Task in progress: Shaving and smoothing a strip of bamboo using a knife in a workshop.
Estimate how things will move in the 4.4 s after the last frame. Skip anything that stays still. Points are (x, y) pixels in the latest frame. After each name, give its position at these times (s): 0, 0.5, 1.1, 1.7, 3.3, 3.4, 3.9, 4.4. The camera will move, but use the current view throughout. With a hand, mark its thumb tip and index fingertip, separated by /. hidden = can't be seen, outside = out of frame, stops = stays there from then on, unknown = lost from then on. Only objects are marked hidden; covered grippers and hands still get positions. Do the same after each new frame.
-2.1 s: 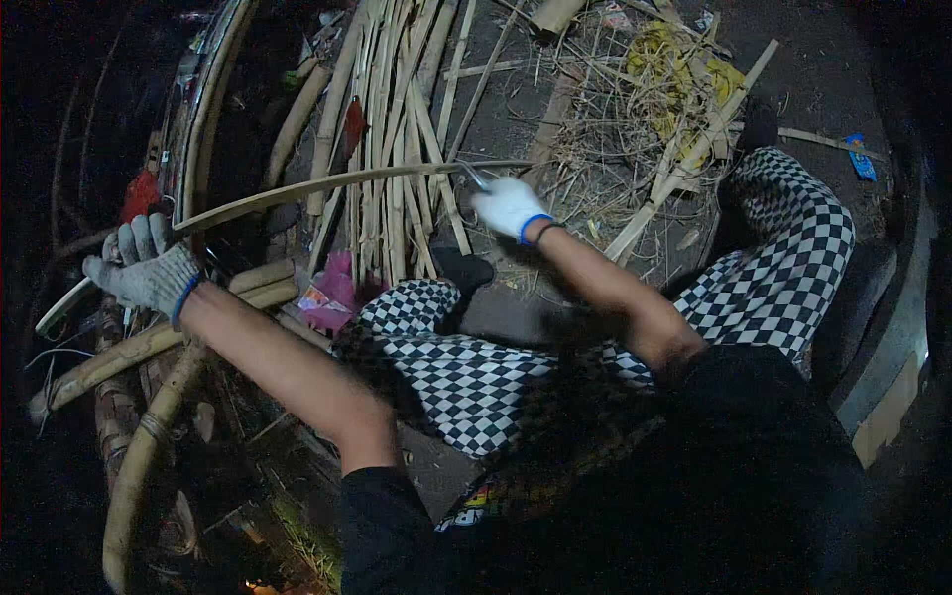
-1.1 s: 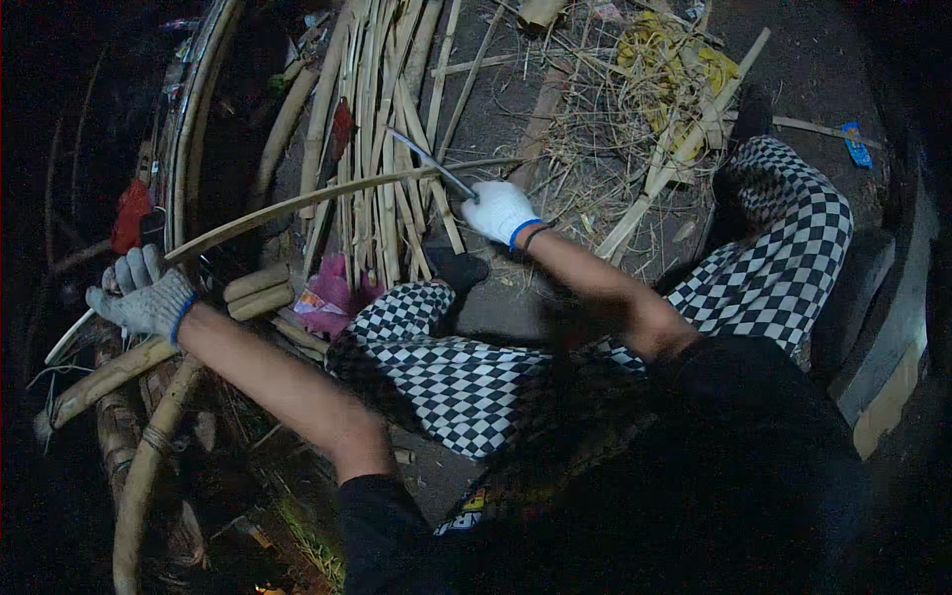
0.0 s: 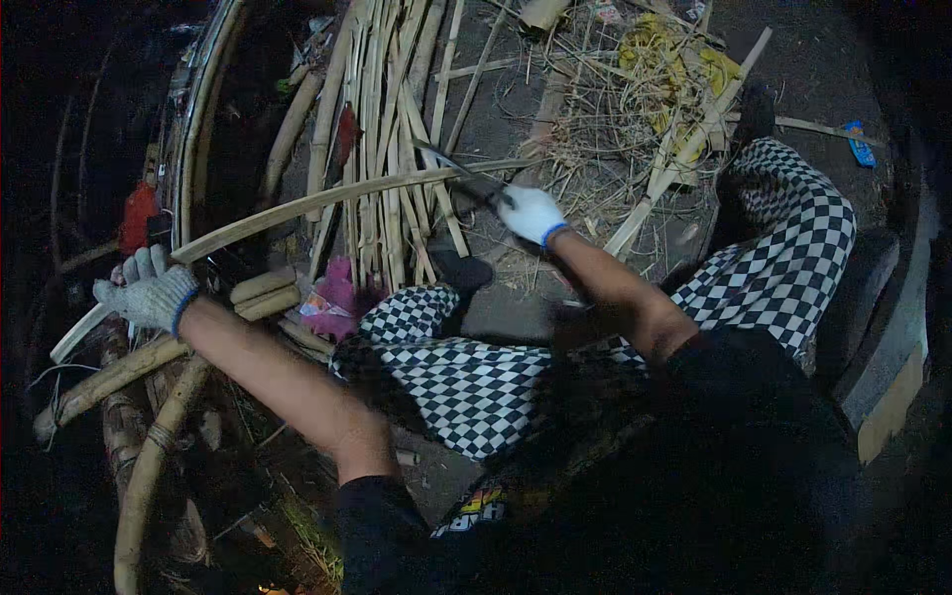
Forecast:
long bamboo strip: (289, 211) (268, 234) (260, 253) (254, 252) (271, 253) (271, 248) (276, 248) (279, 239)
long-bladed knife: (467, 174) (502, 183) (419, 192) (307, 231) (454, 184) (415, 180) (428, 178) (444, 172)
left hand: (98, 273)/(120, 273) (109, 321)/(124, 291) (115, 358)/(147, 314) (103, 377)/(133, 328) (117, 372)/(146, 329) (110, 371)/(136, 334) (107, 376)/(135, 324) (133, 315)/(152, 285)
right hand: (502, 205)/(509, 200) (504, 206)/(516, 210) (441, 225)/(456, 230) (383, 262)/(392, 249) (477, 209)/(491, 210) (452, 217)/(467, 217) (460, 211)/(474, 212) (472, 207)/(482, 209)

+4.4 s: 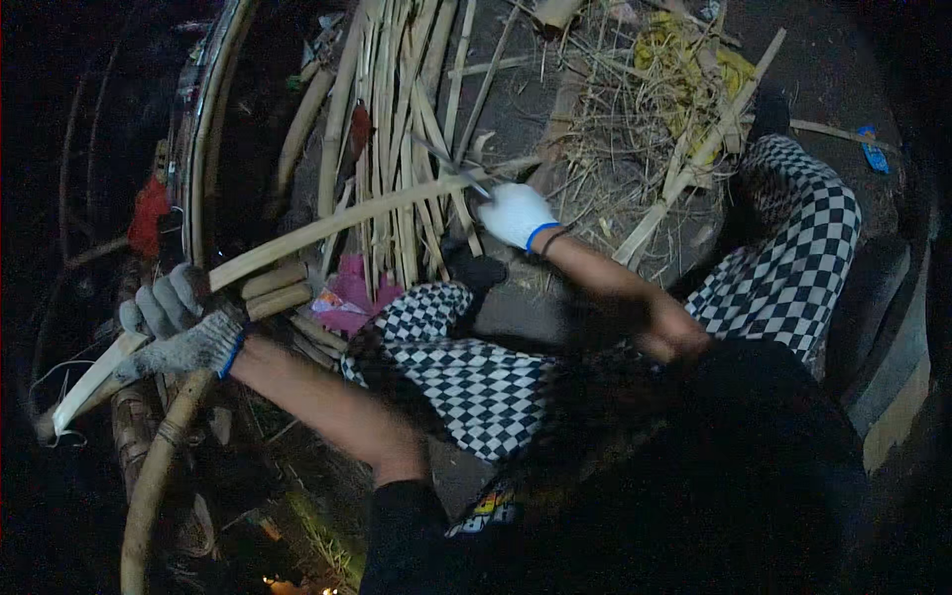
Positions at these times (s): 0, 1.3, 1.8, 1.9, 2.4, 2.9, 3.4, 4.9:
long bamboo strip: (295, 241) (294, 224) (294, 215) (293, 211) (299, 218) (296, 217) (300, 215) (300, 236)
long-bladed knife: (458, 171) (458, 176) (532, 184) (552, 183) (545, 191) (479, 168) (550, 184) (504, 179)
left hand: (148, 319)/(166, 288) (100, 335)/(129, 315) (99, 331)/(132, 299) (101, 326)/(134, 293) (103, 327)/(135, 294) (100, 333)/(131, 298) (104, 347)/(135, 302) (108, 354)/(141, 321)
right hand: (487, 206)/(497, 207) (511, 204)/(521, 205) (522, 209)/(526, 203) (549, 211)/(556, 210) (547, 212)/(556, 210) (502, 208)/(515, 210) (549, 227)/(555, 232) (510, 207)/(524, 210)

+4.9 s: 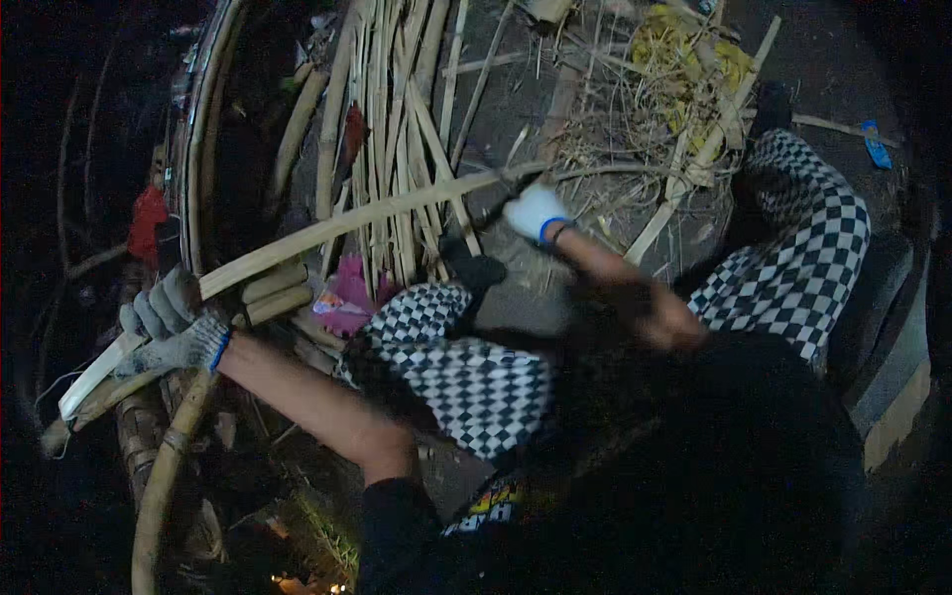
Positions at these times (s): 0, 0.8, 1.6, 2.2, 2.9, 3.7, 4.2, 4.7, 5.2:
long bamboo strip: (295, 244) (303, 225) (296, 235) (284, 234) (285, 237) (298, 228) (294, 232) (285, 234) (284, 247)
long-bladed knife: (503, 178) (559, 172) (496, 167) (542, 189) (477, 178) (506, 174) (557, 184) (339, 209) (341, 217)
left hand: (109, 368)/(139, 335) (111, 367)/(139, 331) (108, 355)/(139, 325) (108, 324)/(138, 293) (109, 340)/(139, 303) (114, 323)/(141, 299) (113, 323)/(142, 308) (124, 299)/(139, 294) (132, 318)/(147, 314)
right hand: (508, 207)/(523, 210) (544, 207)/(554, 209) (520, 203)/(530, 207) (541, 214)/(550, 229) (489, 213)/(503, 218) (512, 209)/(525, 218) (563, 214)/(577, 218) (405, 233)/(419, 224) (412, 237)/(431, 236)

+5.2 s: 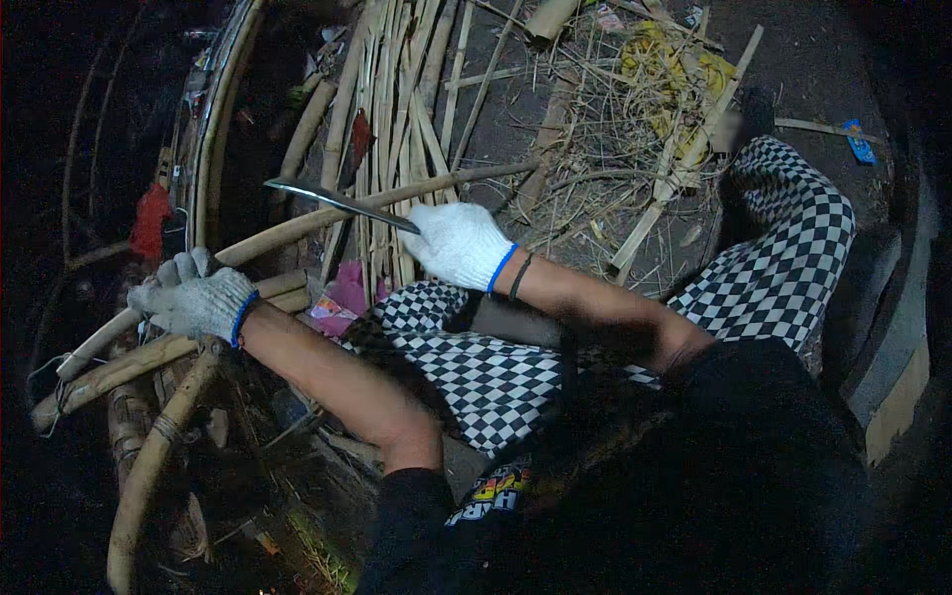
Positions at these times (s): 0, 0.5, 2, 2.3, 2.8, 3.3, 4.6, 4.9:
long bamboo strip: (296, 228) (300, 222) (304, 215) (306, 218) (309, 219) (311, 223) (309, 210) (312, 210)
long-bladed knife: (351, 205) (359, 200) (497, 169) (378, 193) (388, 193) (427, 175) (468, 176) (542, 183)
left hand: (138, 281)/(153, 280) (134, 282)/(153, 277) (137, 262)/(155, 258) (123, 283)/(153, 280) (130, 279)/(156, 280) (136, 282)/(161, 281) (132, 257)/(156, 265) (129, 255)/(157, 255)
right hand: (418, 228)/(436, 230) (430, 221)/(442, 218) (518, 201)/(528, 205) (432, 216)/(448, 217) (448, 219)/(460, 220) (473, 212)/(482, 214) (513, 208)/(520, 205) (553, 211)/(563, 215)

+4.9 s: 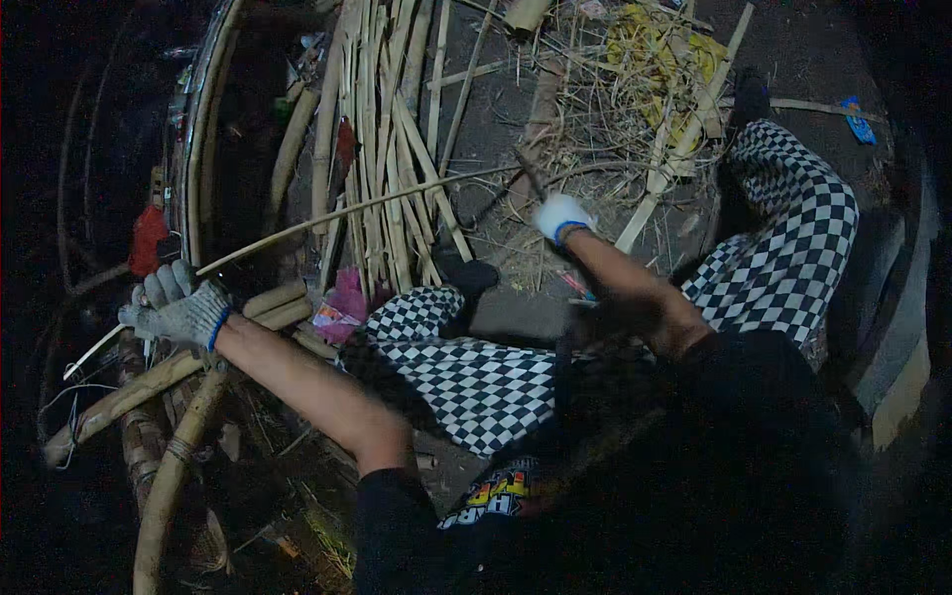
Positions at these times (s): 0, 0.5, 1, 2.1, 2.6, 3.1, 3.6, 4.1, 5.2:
long bamboo strip: (295, 229) (294, 240) (288, 235) (308, 239) (309, 237) (308, 239) (317, 250) (307, 235) (299, 231)
long-bladed knife: (531, 177) (549, 191) (337, 228) (462, 177) (484, 181) (503, 182) (523, 191) (510, 177) (535, 182)
left hand: (120, 294)/(147, 291) (125, 302)/(153, 304) (134, 305)/(170, 305) (143, 312)/(180, 314) (141, 319)/(179, 320) (136, 314)/(173, 314) (151, 317)/(187, 321) (133, 312)/(171, 322) (133, 323)/(171, 316)
right hand: (544, 205)/(555, 208) (565, 223)/(572, 227) (404, 248)/(414, 243) (482, 209)/(492, 219) (493, 216)/(499, 218) (510, 208)/(521, 210) (551, 212)/(558, 212) (516, 200)/(526, 206) (527, 221)/(535, 224)

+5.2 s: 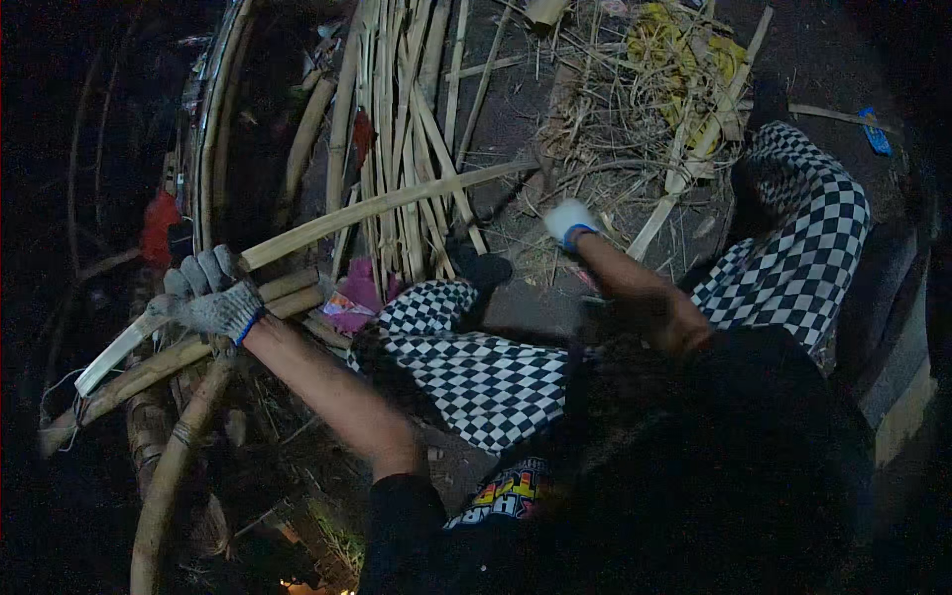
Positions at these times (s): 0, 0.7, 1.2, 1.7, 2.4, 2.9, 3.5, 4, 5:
long bamboo strip: (309, 232) (311, 248) (309, 237) (308, 247) (303, 263) (318, 229) (307, 227) (309, 221) (301, 229)
long-bladed knife: (541, 186) (389, 194) (422, 176) (412, 183) (515, 189) (551, 183) (526, 191) (493, 180) (519, 188)
left hand: (146, 318)/(184, 312) (145, 319)/(187, 321) (137, 308)/(179, 308) (144, 311)/(185, 315) (148, 282)/(193, 279) (148, 303)/(186, 300) (150, 298)/(185, 295) (148, 325)/(184, 300) (148, 323)/(174, 306)
right hand: (533, 225)/(542, 228) (443, 226)/(453, 222) (460, 210)/(469, 214) (463, 216)/(473, 216) (550, 199)/(558, 199) (550, 224)/(557, 224) (527, 209)/(537, 214) (487, 209)/(502, 216) (506, 211)/(519, 214)

